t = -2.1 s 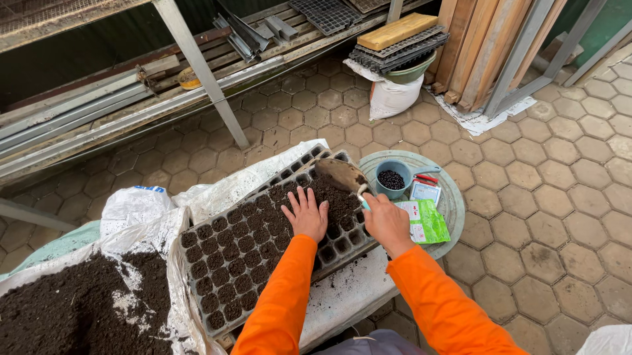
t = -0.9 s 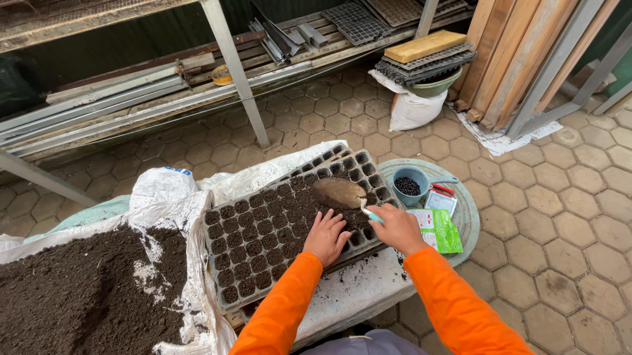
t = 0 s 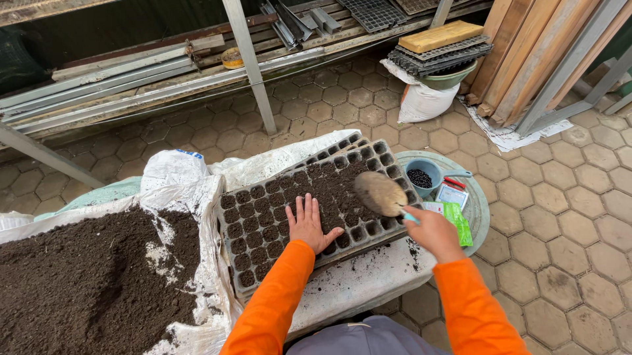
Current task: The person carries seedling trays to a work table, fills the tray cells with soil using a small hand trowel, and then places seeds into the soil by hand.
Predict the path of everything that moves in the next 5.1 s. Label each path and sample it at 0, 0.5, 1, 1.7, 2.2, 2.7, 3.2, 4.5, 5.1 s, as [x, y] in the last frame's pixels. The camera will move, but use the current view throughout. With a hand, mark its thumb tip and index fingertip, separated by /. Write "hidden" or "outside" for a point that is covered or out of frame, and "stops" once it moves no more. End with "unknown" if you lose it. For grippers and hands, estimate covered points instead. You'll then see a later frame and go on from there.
hand trowel with teal handle: [385, 197] [283, 192] [143, 241] [165, 301] [184, 259] [326, 199] [389, 173] [388, 157] [361, 153]
left hand: [343, 229]/[314, 198] [260, 220]/[236, 203] [93, 296]/[62, 297] [107, 297]/[81, 297] [150, 250]/[132, 241] [282, 199]/[267, 186] [349, 194]/[332, 180] [352, 181]/[331, 167] [341, 176]/[317, 165]
right hand: [405, 222]/[405, 207] [301, 221]/[307, 202] [163, 265]/[162, 251] [176, 324]/[183, 312] [209, 276]/[207, 271] [342, 222]/[346, 209] [407, 198]/[407, 185] [410, 181]/[409, 168] [387, 171]/[383, 160]

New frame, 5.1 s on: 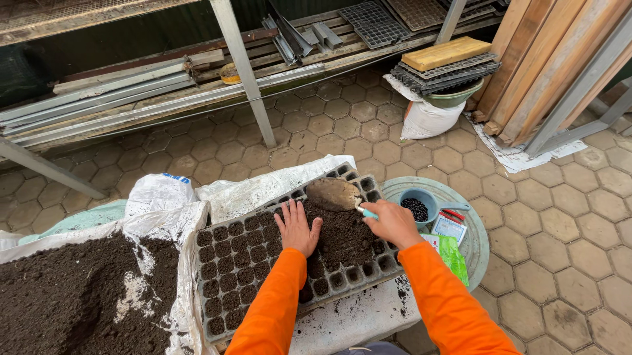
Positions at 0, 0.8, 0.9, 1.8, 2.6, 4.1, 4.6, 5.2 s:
hand trowel with teal handle: [340, 197] [378, 200] [379, 207] [384, 260] [268, 219] [134, 335] [185, 284] [351, 250]
left hand: [321, 218]/[298, 201] [361, 231]/[341, 206] [368, 238]/[348, 211] [360, 296]/[349, 262] [186, 272]/[168, 262] [63, 345]/[52, 338] [147, 273]/[142, 255] [311, 238]/[302, 220]
right hand: [366, 219]/[363, 205] [403, 233]/[401, 215] [408, 241]/[403, 223] [412, 304]/[408, 285] [284, 267]/[290, 246] [138, 353]/[144, 349] [207, 309]/[207, 307] [368, 287]/[369, 272]

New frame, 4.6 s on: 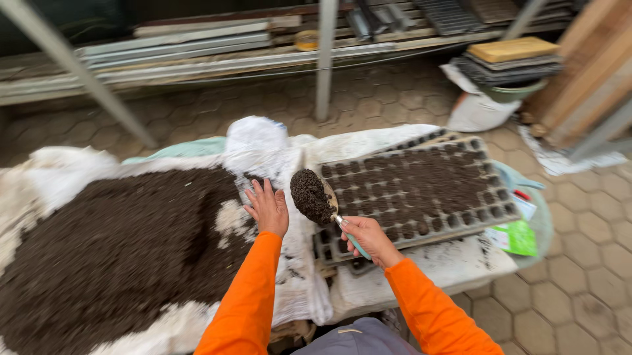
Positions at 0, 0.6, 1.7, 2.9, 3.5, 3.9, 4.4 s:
hand trowel with teal handle: [320, 202] [464, 190] [494, 160] [480, 149] [465, 145] [489, 140] [494, 155]
left hand: [281, 191]/[267, 180] [425, 177]/[409, 164] [452, 166]/[431, 155] [446, 162]/[415, 154] stops
right hand: [343, 223]/[336, 225] [484, 220]/[478, 211] [511, 187]/[511, 175] [498, 176]/[497, 165] [485, 170]/[484, 159] [504, 165]/[505, 156] [515, 182]/[514, 173]

